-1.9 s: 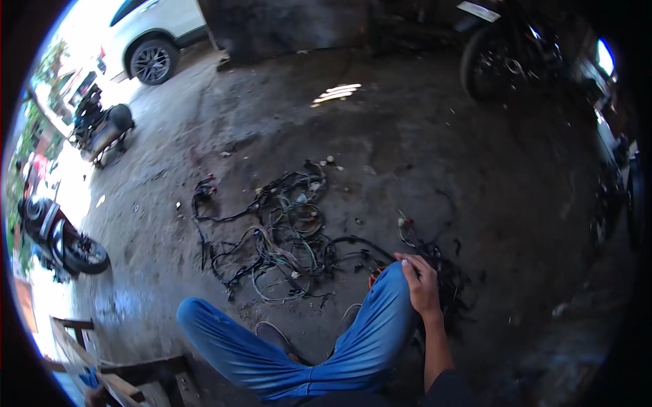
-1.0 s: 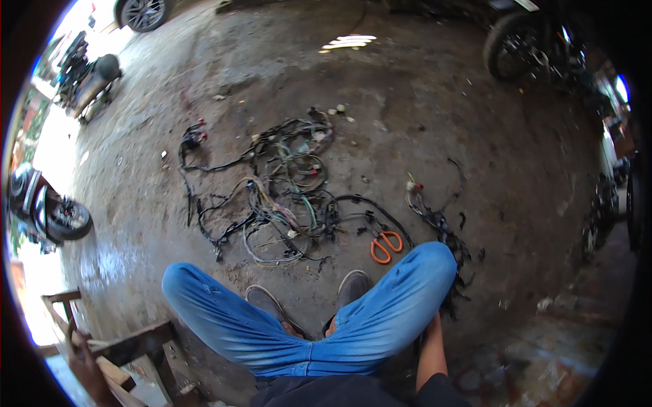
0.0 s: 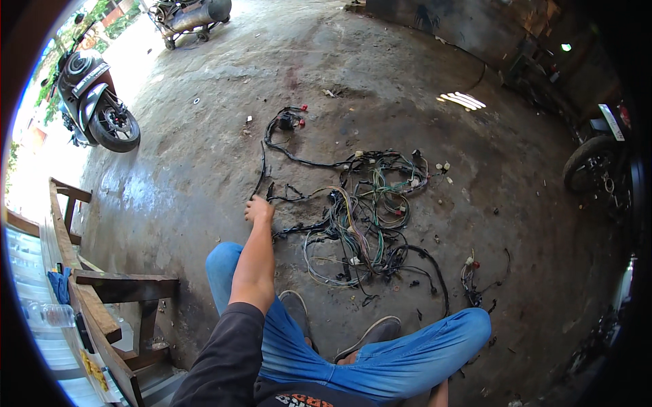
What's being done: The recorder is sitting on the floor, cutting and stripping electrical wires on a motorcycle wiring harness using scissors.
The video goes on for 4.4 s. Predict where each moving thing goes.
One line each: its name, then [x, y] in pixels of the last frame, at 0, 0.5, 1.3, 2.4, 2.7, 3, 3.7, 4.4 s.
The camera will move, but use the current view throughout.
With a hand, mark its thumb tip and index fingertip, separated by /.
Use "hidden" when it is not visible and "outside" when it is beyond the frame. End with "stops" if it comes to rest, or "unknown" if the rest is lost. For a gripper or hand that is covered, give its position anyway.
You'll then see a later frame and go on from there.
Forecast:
orange-handled scissors: [452, 331] [471, 358] hidden [485, 364] outside outside outside outside
motorcycle wiring harness: [346, 209] [344, 206] [373, 230] [377, 239] [378, 239] [378, 237] [374, 236] [378, 229]
left hand: [268, 205]/[253, 200] [289, 170]/[293, 178] [371, 297]/[377, 263] [385, 316]/[397, 299] [385, 295]/[404, 293] [383, 257]/[384, 286] [349, 234]/[353, 268] [390, 287]/[398, 258]
right hand: [425, 325]/[435, 321] [490, 338]/[478, 342] [389, 358]/[371, 360] [434, 276]/[446, 275] [405, 306]/[419, 308] [389, 317]/[400, 316] [380, 324]/[395, 329] [425, 297]/[424, 298]

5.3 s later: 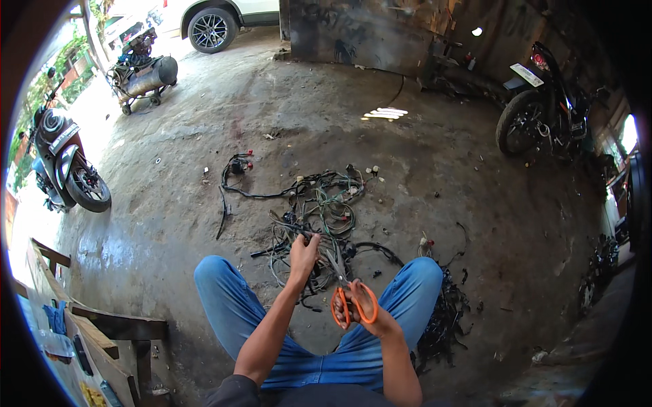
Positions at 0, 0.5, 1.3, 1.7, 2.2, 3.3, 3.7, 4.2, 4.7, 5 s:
orange-handled scissors: [347, 291] [347, 243] [376, 229] [342, 325] [341, 322] [347, 319] [353, 322] stops
left hand: [318, 237]/[318, 243] [340, 278]/[335, 271] [316, 275]/[330, 260] [328, 272]/[331, 250] [327, 270]/[332, 248] [332, 266]/[346, 255] [333, 264]/[349, 251] [328, 258]/[340, 240] [332, 264]/[346, 245] [334, 267]/[346, 248]
right hand: [358, 279]/[343, 306] [339, 236]/[350, 239] [362, 223]/[356, 236] [341, 323]/[328, 335] [341, 318]/[331, 337] [351, 313]/[335, 330] [356, 317]/[344, 339] [351, 328]/[341, 337] [360, 318]/[343, 339] [366, 313]/[348, 344]

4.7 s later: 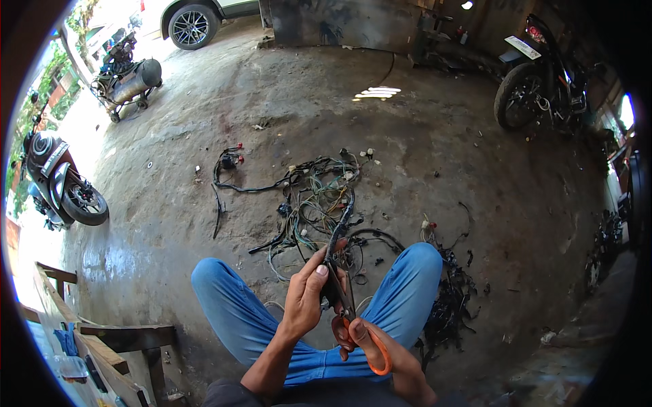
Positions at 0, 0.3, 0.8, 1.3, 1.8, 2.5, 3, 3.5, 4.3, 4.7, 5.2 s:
orange-handled scissors: [352, 323] [354, 322] [354, 323] [418, 298] [393, 277] [361, 262] [356, 250] [363, 230] [364, 214] [361, 205] [364, 203]
left hand: [322, 265]/[337, 242] [326, 268]/[338, 245] [336, 273]/[343, 248] [362, 302]/[371, 280] [324, 259]/[339, 242] [315, 264]/[325, 252] [331, 259]/[335, 259] [325, 268]/[335, 252] [336, 273]/[339, 256] [338, 273]/[347, 260] [340, 282]/[350, 266]
right hand: [356, 320]/[342, 339] [362, 315]/[347, 344] [374, 312]/[344, 343] [450, 288]/[405, 302] [359, 277]/[368, 278] [331, 266]/[345, 265] [340, 243]/[349, 252] [347, 219]/[356, 231] [351, 204]/[359, 214] [350, 197]/[358, 207] [352, 196]/[359, 205]

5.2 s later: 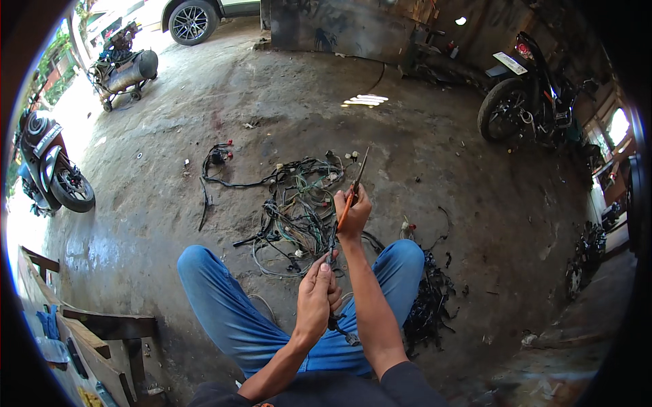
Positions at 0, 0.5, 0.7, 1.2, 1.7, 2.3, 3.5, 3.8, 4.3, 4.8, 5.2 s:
orange-handled scissors: [351, 197] [368, 189] [424, 215] [478, 295] [381, 298] [347, 310] [351, 304] [354, 301] [356, 302] [357, 302] [352, 305]
left hand: [326, 267]/[337, 254] [261, 237]/[281, 225] [247, 235]/[263, 219] [275, 237]/[294, 220] [310, 254]/[319, 232] [321, 268]/[323, 251] [327, 252]/[347, 229] [335, 252]/[347, 244] [338, 252]/[331, 263] [334, 261]/[324, 264] [336, 264]/[326, 265]
right hand: [341, 190]/[346, 199] [360, 177]/[362, 190] [431, 184]/[427, 190] [480, 280]/[474, 285] [399, 302]/[371, 308] [344, 306]/[341, 328] [376, 284]/[350, 324] [379, 285]/[352, 323] [356, 299]/[351, 318] [361, 293]/[359, 322] [356, 298]/[352, 326]

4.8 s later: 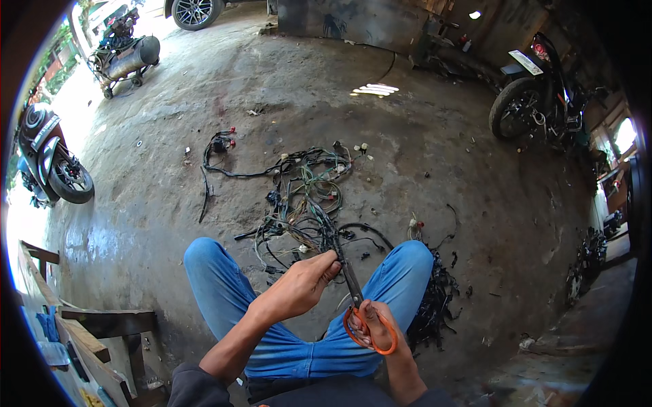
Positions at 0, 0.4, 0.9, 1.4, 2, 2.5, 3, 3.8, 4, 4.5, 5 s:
orange-handled scissors: [362, 308] [356, 311] [355, 314] [359, 321] [339, 320] [339, 321] [340, 322] [345, 323] [346, 323] [355, 314] [364, 311]
motorcycle wiring harness: [304, 201] [305, 201] [307, 202] [309, 202] [312, 199] [314, 201] [313, 202] [313, 202] [313, 201] [313, 199] [317, 198]
left hand: [339, 267]/[328, 269] [341, 270]/[330, 270] [342, 273]/[331, 272] [329, 276]/[319, 274] [333, 262]/[348, 266] [327, 263]/[343, 262] [335, 270]/[347, 262] [327, 265]/[342, 259] [332, 269]/[339, 270] [350, 267]/[350, 268] [361, 271]/[366, 259]
right hand: [367, 301]/[363, 329] [361, 306]/[356, 331] [371, 300]/[349, 333] [376, 301]/[360, 343] [340, 316]/[325, 333] [322, 322]/[332, 329] [334, 324]/[326, 328] [368, 314]/[328, 341] [371, 318]/[332, 342] [381, 302]/[340, 330] [398, 297]/[348, 320]

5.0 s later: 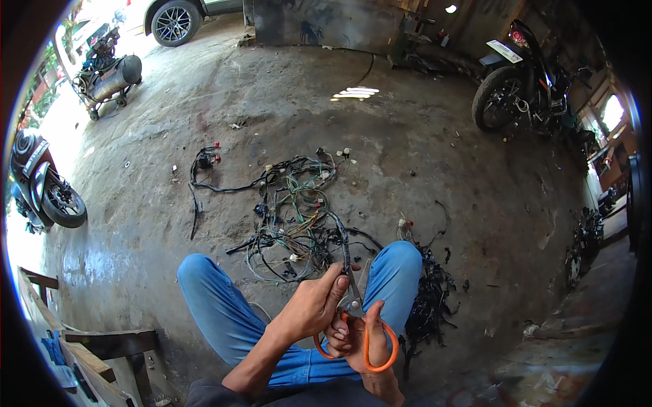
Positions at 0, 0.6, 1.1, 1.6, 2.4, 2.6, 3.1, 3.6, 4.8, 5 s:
orange-handled scissors: [354, 316] [348, 324] [338, 318] [356, 318] [392, 307] [363, 311] [344, 330] [340, 325] [337, 325] [354, 326]
motorcycle wiring harness: [295, 210] [292, 214] [292, 212] [279, 222] [279, 222] [279, 222] [287, 219] [288, 217] [292, 216] [298, 213]
left hand: [346, 278]/[352, 265] [336, 288]/[344, 253] [332, 281]/[336, 249] [325, 265]/[323, 238] [416, 375]/[423, 352] [343, 263]/[339, 249] [293, 234]/[320, 217] [302, 241]/[309, 240] [328, 271]/[327, 275] [345, 293]/[340, 295]
right hand: [387, 300]/[339, 326] [367, 313]/[342, 348] [364, 309]/[324, 334] [392, 306]/[341, 337] [391, 291]/[355, 319] [395, 300]/[350, 324] [378, 308]/[334, 350] [349, 314]/[336, 344] [358, 309]/[328, 341] [386, 298]/[354, 327]

